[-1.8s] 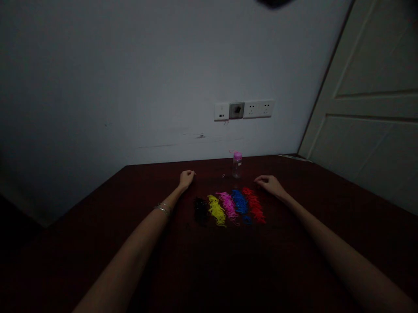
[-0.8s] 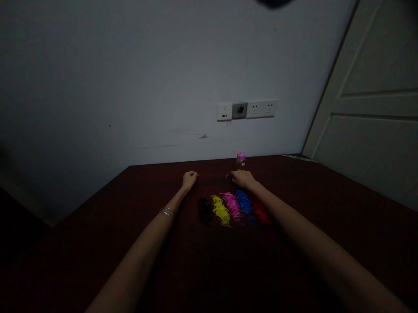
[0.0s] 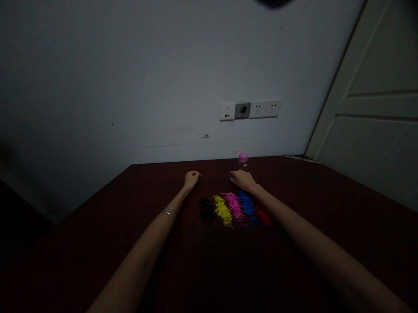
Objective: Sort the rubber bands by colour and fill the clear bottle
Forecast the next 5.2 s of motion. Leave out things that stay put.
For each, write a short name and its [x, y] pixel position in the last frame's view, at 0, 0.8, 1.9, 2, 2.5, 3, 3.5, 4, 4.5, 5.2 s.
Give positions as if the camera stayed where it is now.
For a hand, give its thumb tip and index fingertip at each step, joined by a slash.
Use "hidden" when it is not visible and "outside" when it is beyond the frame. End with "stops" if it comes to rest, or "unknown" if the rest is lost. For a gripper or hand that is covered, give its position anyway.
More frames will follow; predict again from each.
single black rubber band: [229, 178] [208, 202] hidden hidden hidden hidden hidden hidden hidden hidden
single pink rubber band: [229, 175] [229, 175] [229, 175] [229, 175] [229, 175] [229, 177] [231, 190] [231, 193] hidden hidden
left hand: [198, 174]/[201, 177] [198, 174]/[201, 176] [206, 174]/[205, 175] [210, 174]/[209, 174] [229, 177]/[227, 177] [230, 178]/[228, 180] [227, 191]/[227, 191] [228, 193]/[229, 193] [206, 169]/[205, 174] [197, 171]/[198, 176]
right hand: [231, 178]/[230, 178] [211, 202]/[208, 202] [261, 182]/[265, 189] [261, 182]/[265, 189] [261, 182]/[263, 189] stops

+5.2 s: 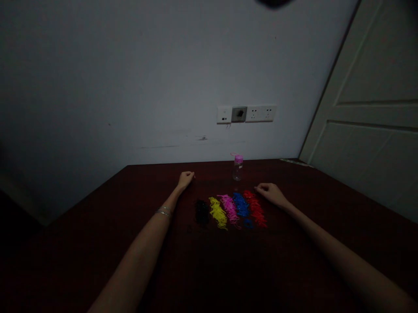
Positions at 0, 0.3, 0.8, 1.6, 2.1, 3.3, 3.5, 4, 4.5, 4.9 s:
clear plastic bottle: [238, 171] [238, 171] [238, 171] [237, 172] [229, 166] [228, 177] [226, 178] [219, 177] [218, 180] [214, 179]
pink bottle cap with loop: [239, 159] [239, 159] [239, 159] [238, 160] [232, 152] [232, 159] [230, 159] [225, 156] [228, 163] [226, 165]
left hand: [194, 173]/[195, 178] [194, 173]/[195, 179] [193, 173]/[194, 178] [192, 174]/[194, 179] [194, 166]/[196, 170] [233, 174]/[231, 174] [230, 176]/[228, 176] [222, 173]/[225, 176] [223, 179]/[224, 179] [220, 179]/[223, 179]
right hand: [256, 188]/[258, 194] [255, 188]/[258, 194] [253, 178]/[253, 179] [233, 175]/[235, 169] [225, 168]/[227, 165] [225, 161]/[232, 165] [223, 162]/[229, 166] [222, 161]/[219, 161] [219, 165]/[223, 169] [225, 172]/[221, 169]

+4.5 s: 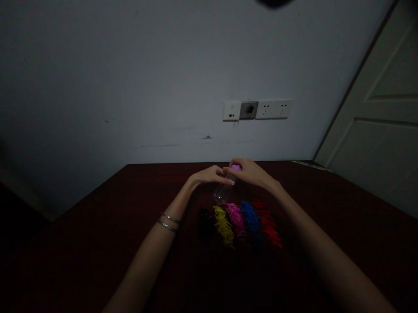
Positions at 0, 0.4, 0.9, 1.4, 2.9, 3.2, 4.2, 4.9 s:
clear plastic bottle: [224, 188] [220, 186] [218, 185] [221, 186] [219, 181] [216, 179] stops
pink bottle cap with loop: [236, 168] [235, 172] [235, 173] [235, 171] [241, 158] [244, 169] [251, 180] [250, 180]
left hand: [230, 185]/[230, 185] [226, 184]/[229, 185] [222, 180]/[226, 184] [226, 185]/[228, 186] [219, 180]/[225, 178] [221, 179]/[222, 173] [222, 180]/[216, 175] [222, 181]/[217, 178]
right hand: [226, 170]/[229, 173] [232, 178]/[228, 174] [233, 181]/[229, 175] [224, 171]/[227, 175] [237, 165]/[235, 156] [240, 172]/[241, 166] [251, 182]/[251, 178] [251, 184]/[249, 176]

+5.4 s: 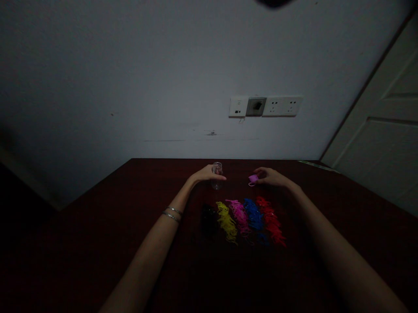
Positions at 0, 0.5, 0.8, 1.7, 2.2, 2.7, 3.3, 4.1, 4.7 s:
clear plastic bottle: [217, 176] [217, 175] [217, 175] [217, 175] [217, 175] [217, 175] [210, 178] stops
small bunch of black rubber bands: hidden hidden hidden hidden hidden [201, 221] [199, 221] [202, 205] [210, 162]
left hand: [224, 180]/[222, 175] [212, 188]/[216, 178] [204, 181]/[207, 177] [207, 181]/[210, 179] [201, 177]/[205, 170] [220, 183]/[220, 171] [213, 185]/[212, 177] stops
right hand: [255, 182]/[254, 173] [255, 172]/[252, 164] [234, 180]/[228, 179] [209, 226]/[204, 218] [209, 223]/[204, 221] [208, 222]/[202, 224] [203, 222]/[197, 220] [204, 208]/[201, 204] [211, 167]/[210, 166]

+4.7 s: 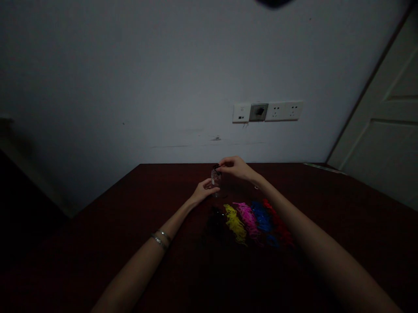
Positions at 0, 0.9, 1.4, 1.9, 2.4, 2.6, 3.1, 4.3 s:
right hand: [217, 170]/[217, 169] [214, 170]/[214, 168] [216, 171]/[214, 170] [216, 172]/[215, 171] [221, 171]/[220, 171] [229, 183]/[226, 185] [229, 197]/[222, 197] [219, 217]/[212, 214]

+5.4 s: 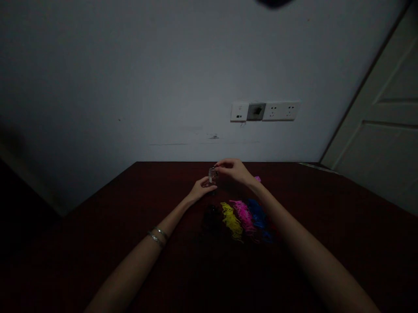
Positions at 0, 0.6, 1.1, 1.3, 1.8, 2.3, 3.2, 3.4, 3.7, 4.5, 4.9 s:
small bunch of black rubber bands: hidden hidden hidden hidden hidden hidden [210, 209] [210, 210] [207, 202] [209, 161] [210, 163]
right hand: [216, 169]/[215, 168] [214, 164]/[213, 164] [214, 167]/[212, 167] [214, 168]/[212, 168] [215, 164]/[214, 165] [213, 200]/[209, 199] [214, 208]/[209, 209] [215, 208]/[209, 210] [212, 201]/[205, 202] [212, 161]/[211, 160] [213, 163]/[211, 162]

